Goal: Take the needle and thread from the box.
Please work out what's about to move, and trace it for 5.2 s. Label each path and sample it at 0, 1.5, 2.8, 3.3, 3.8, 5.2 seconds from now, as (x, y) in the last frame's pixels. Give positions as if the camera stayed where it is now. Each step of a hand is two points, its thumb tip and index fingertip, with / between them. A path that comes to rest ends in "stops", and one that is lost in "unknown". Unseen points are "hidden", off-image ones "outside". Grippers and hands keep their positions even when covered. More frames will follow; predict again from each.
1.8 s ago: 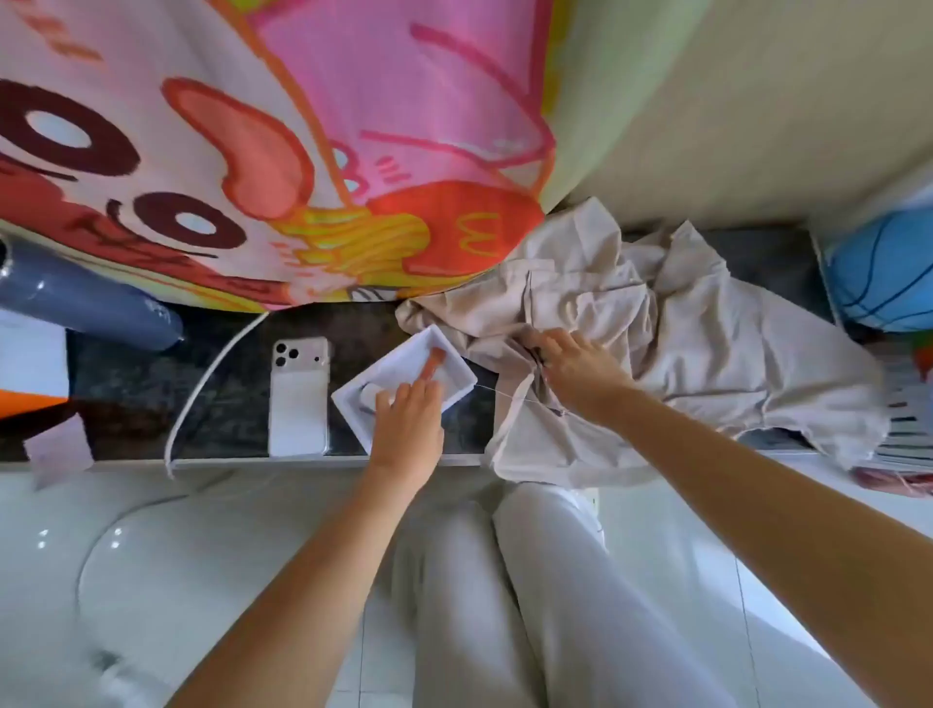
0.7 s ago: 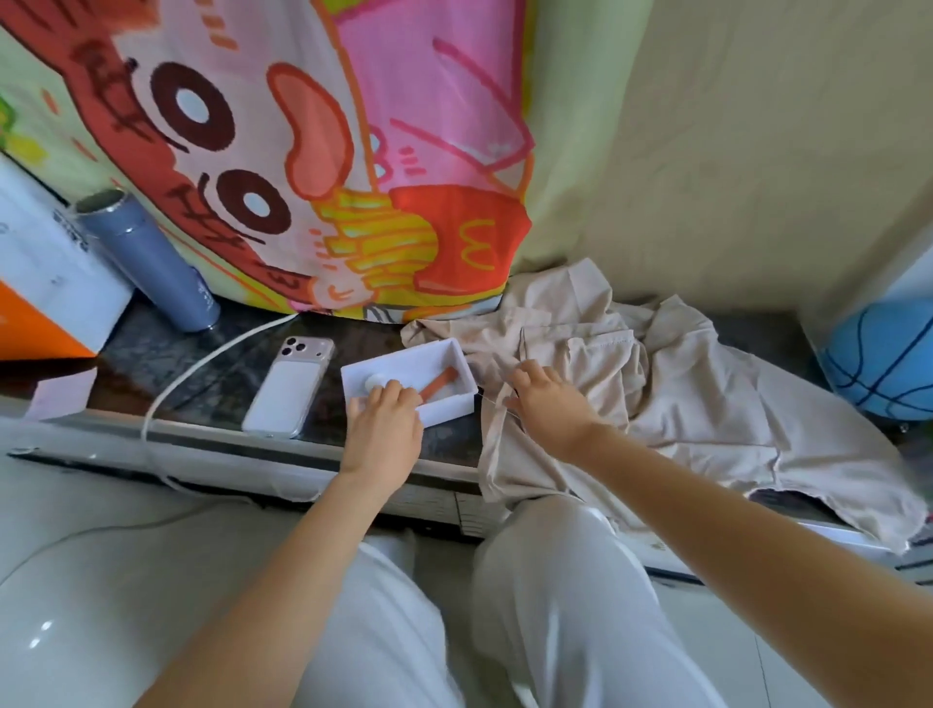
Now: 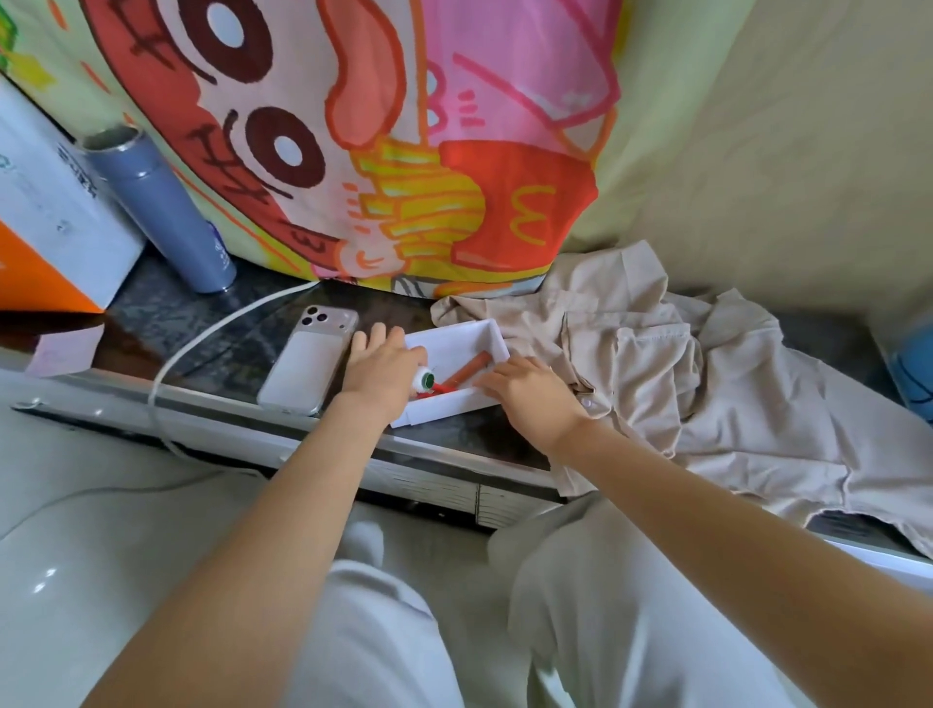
spool of white thread: (423, 380) (517, 440) (476, 407) (502, 413) (508, 422) (530, 439)
sewing needle: hidden hidden (544, 384) (528, 405) (542, 396) (493, 401)
left hand: (413, 372)/(425, 351) (516, 435)/(535, 423) (454, 394)/(478, 401) (475, 393)/(501, 400) (504, 418)/(489, 405) (476, 414)/(483, 420)
right hand: (495, 381)/(468, 373) (536, 431)/(536, 438) (535, 409)/(537, 416) (522, 422)/(527, 434) (540, 421)/(541, 427) (534, 387)/(531, 367)

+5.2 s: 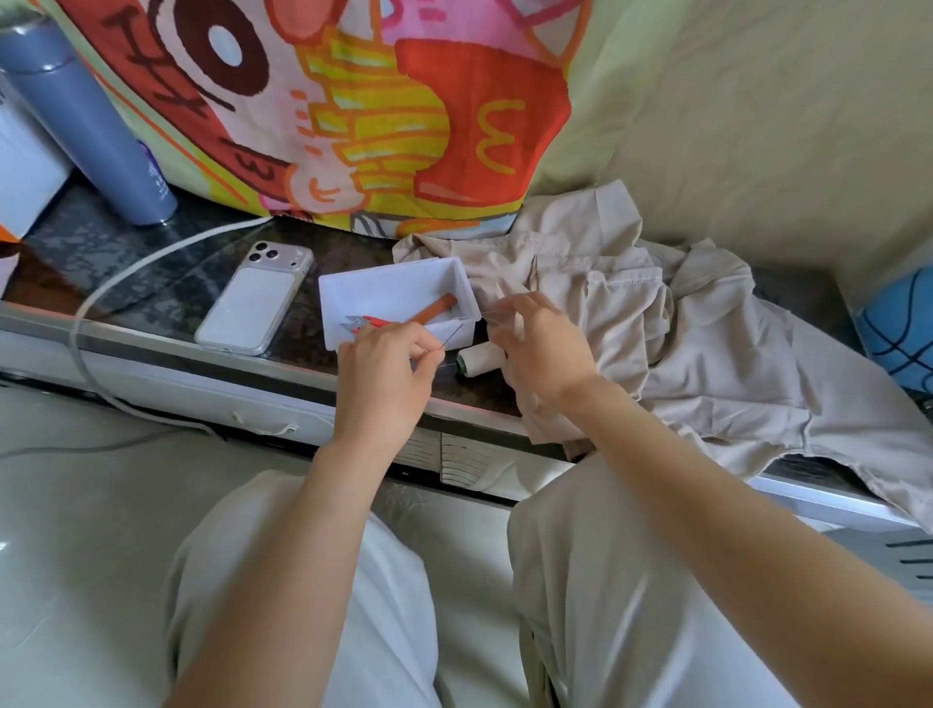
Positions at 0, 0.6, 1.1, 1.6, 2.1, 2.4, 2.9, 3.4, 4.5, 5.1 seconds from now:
sewing needle: (452, 334) (454, 330) (457, 326) (474, 318) (452, 330) (444, 334) hidden hidden hidden (477, 343)
left hand: (433, 348)/(440, 354) (490, 327)/(488, 338) (458, 321)/(464, 331) (464, 325)/(470, 334) (412, 331)/(430, 337) (410, 340)/(424, 341) (493, 350)/(503, 345) (525, 362)/(541, 367) (513, 351)/(521, 350) (465, 358)/(470, 359)
right hand: (497, 325)/(496, 306) (502, 334)/(488, 336) (544, 310)/(535, 323) (484, 322)/(463, 345) (551, 309)/(533, 308) (568, 309)/(550, 312) (561, 316)/(544, 323) (543, 316)/(528, 321) (521, 332)/(513, 337) (499, 315)/(494, 326)

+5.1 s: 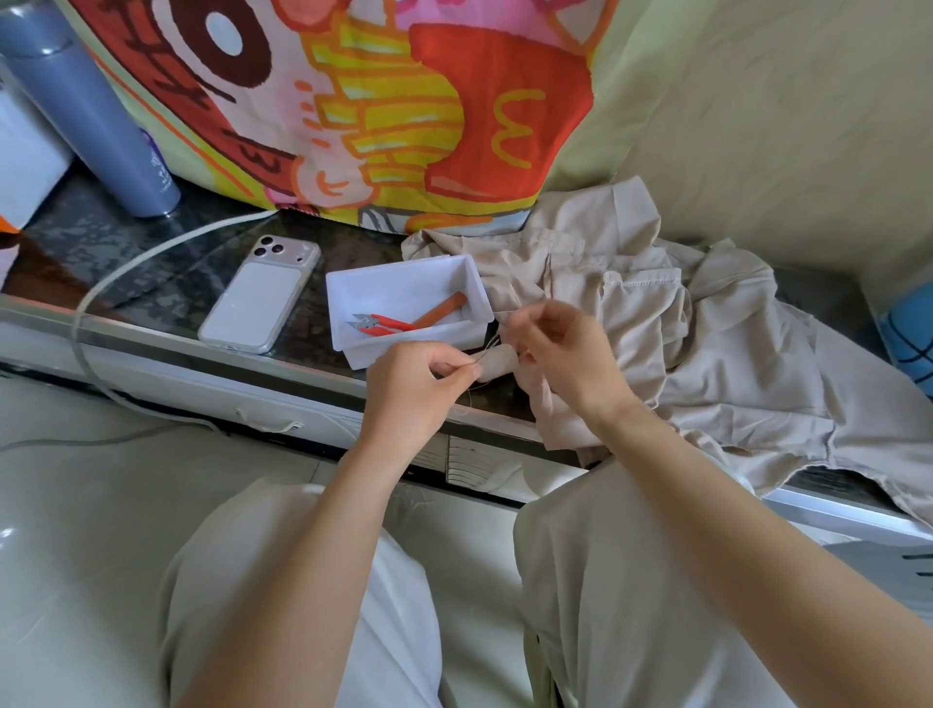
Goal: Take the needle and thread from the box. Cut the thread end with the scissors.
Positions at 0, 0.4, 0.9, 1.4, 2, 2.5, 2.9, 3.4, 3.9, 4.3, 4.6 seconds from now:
sewing needle: (488, 346) (380, 326) (358, 324) (412, 341) (424, 347) (418, 342) (419, 345) (439, 363) (417, 350) (404, 343) (403, 341)
red thread scissors: (379, 324) (379, 324) (374, 295) (458, 304) (494, 345) (471, 422) (469, 425) (468, 419) (457, 420) (475, 426) (464, 433)
left hand: (476, 362)/(481, 362) (376, 341)/(385, 350) (351, 339)/(361, 346) (407, 356)/(414, 363) (418, 363)/(427, 373) (412, 359)/(422, 364) (413, 364)/(423, 368) (433, 378)/(438, 384) (409, 369)/(417, 376) (398, 362)/(407, 367) (399, 356)/(407, 363)
right hand: (512, 318)/(507, 328) (403, 311)/(405, 311) (395, 308)/(413, 300) (425, 332)/(418, 342) (466, 357)/(491, 372) (466, 385)/(456, 435) (464, 391)/(457, 439) (460, 389)/(458, 430) (459, 408)/(470, 445) (471, 390)/(465, 434) (458, 398)/(456, 439)

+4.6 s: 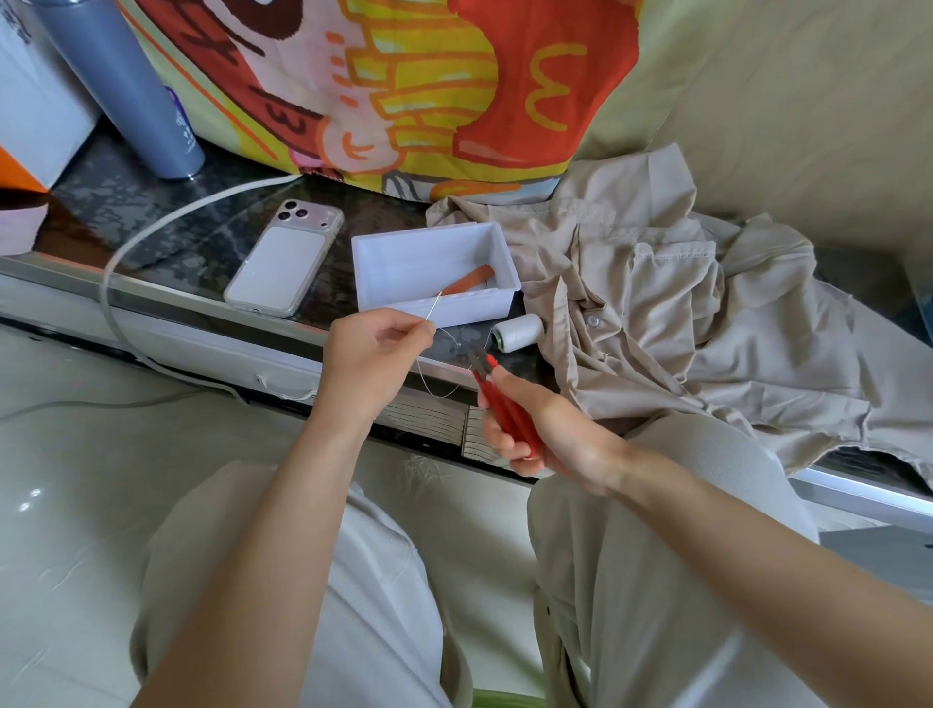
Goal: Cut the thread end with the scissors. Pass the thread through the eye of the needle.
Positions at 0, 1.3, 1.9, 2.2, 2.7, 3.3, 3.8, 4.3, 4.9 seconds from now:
white rectangular box: (434, 276) (434, 276) (434, 276) (434, 276) (434, 276) (434, 276) (425, 268) (415, 256) (417, 257)
sewing needle: (433, 305) (462, 323) (450, 317) (463, 328) (452, 316) (420, 289) (418, 294) (428, 300) (468, 310)
red thread scissors: (499, 394) (491, 386) (534, 340) (528, 333) (528, 335) (459, 272) (473, 305) (456, 311) (481, 302)
left hand: (427, 321)/(436, 327) (454, 337)/(462, 345) (444, 333)/(451, 343) (457, 342)/(465, 351) (445, 336)/(454, 343) (414, 311)/(424, 311) (414, 309)/(420, 314) (425, 314)/(433, 317) (465, 325)/(476, 333)
right hand: (487, 364)/(484, 405) (479, 355)/(471, 396) (487, 360)/(532, 379) (479, 350)/(476, 337) (488, 366)/(493, 383) (447, 249)/(478, 288) (457, 315)/(466, 291) (462, 310)/(446, 287) (471, 307)/(460, 313)

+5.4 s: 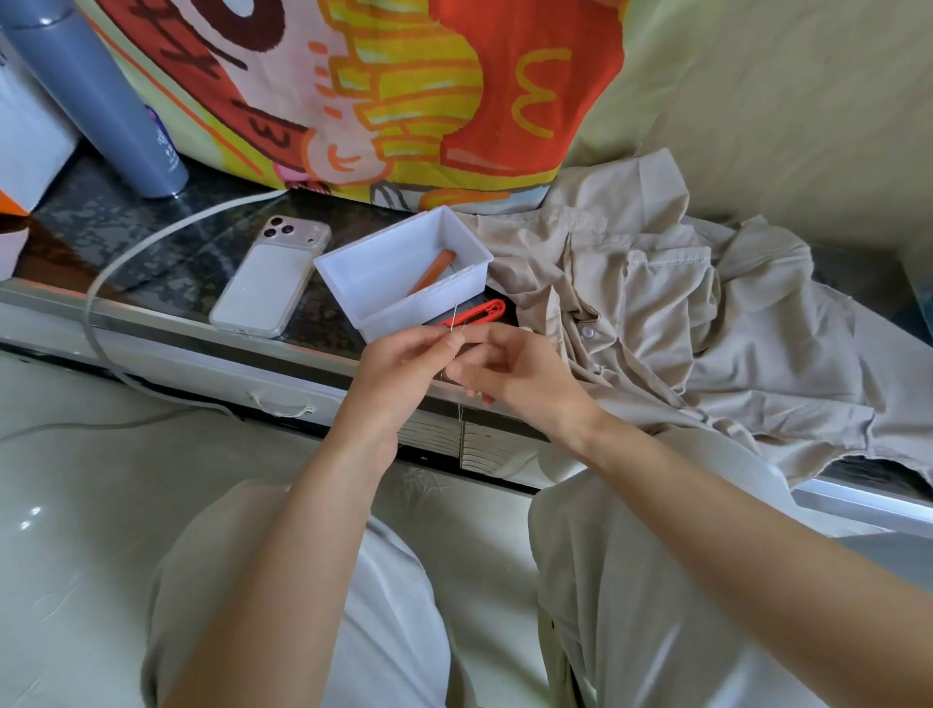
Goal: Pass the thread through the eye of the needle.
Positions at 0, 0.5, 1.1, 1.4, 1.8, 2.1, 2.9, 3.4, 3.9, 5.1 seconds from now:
sewing needle: (453, 318) (452, 313) (474, 312) (465, 306) (455, 301) (492, 318) (506, 317) (537, 310) (555, 304) (526, 298)
left hand: (460, 328)/(473, 328) (459, 323)/(466, 329) (477, 325)/(489, 331) (472, 317)/(481, 322) (461, 311)/(468, 312) (490, 334)/(500, 319) (507, 333)/(518, 325) (536, 328)/(549, 321) (547, 330)/(562, 317) (525, 315)/(538, 318)
right hand: (443, 367)/(442, 342) (471, 354)/(473, 361) (487, 336)/(480, 335) (495, 332)/(487, 341) (505, 327)/(503, 336) (503, 336)/(501, 346) (519, 326)/(513, 332) (569, 307)/(560, 316) (583, 297)/(577, 300) (538, 316)/(536, 314)

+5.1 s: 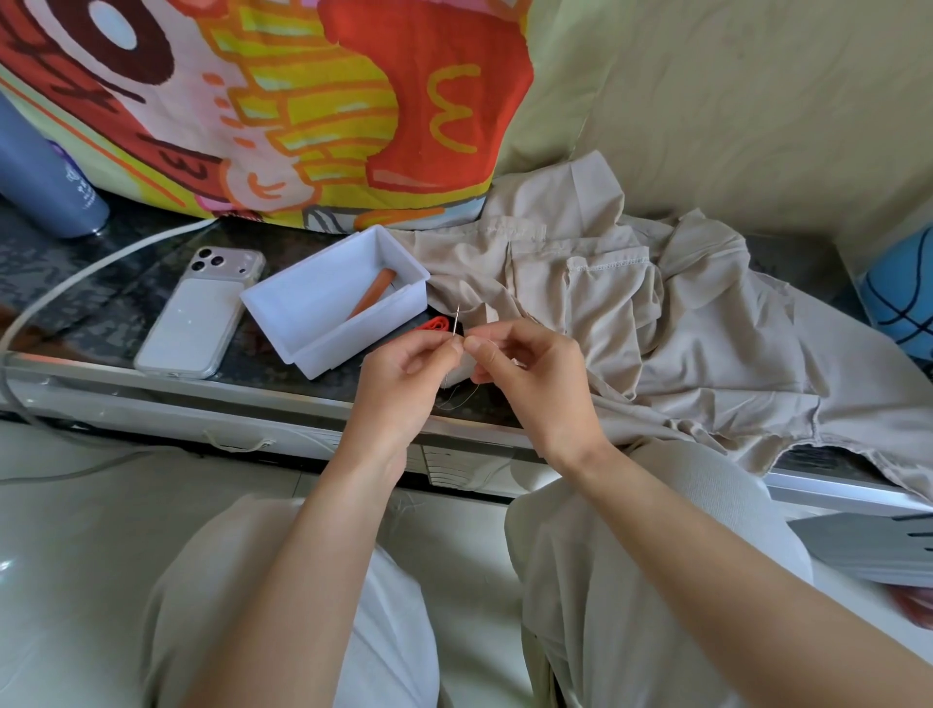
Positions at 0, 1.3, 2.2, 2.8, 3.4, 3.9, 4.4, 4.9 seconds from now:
sewing needle: (456, 320) (485, 327) (487, 328) (481, 334) (476, 329) (478, 329) (478, 332) (463, 319)
left hand: (457, 337)/(470, 339) (483, 356)/(496, 349) (496, 354)/(500, 350) (481, 360)/(493, 358) (479, 353)/(491, 354) (483, 353)/(494, 354) (488, 354)/(497, 353) (468, 339)/(483, 324)
right hand: (467, 339)/(462, 338) (501, 319)/(498, 330) (497, 323)/(490, 334) (493, 327)/(483, 337) (498, 319)/(490, 326) stops

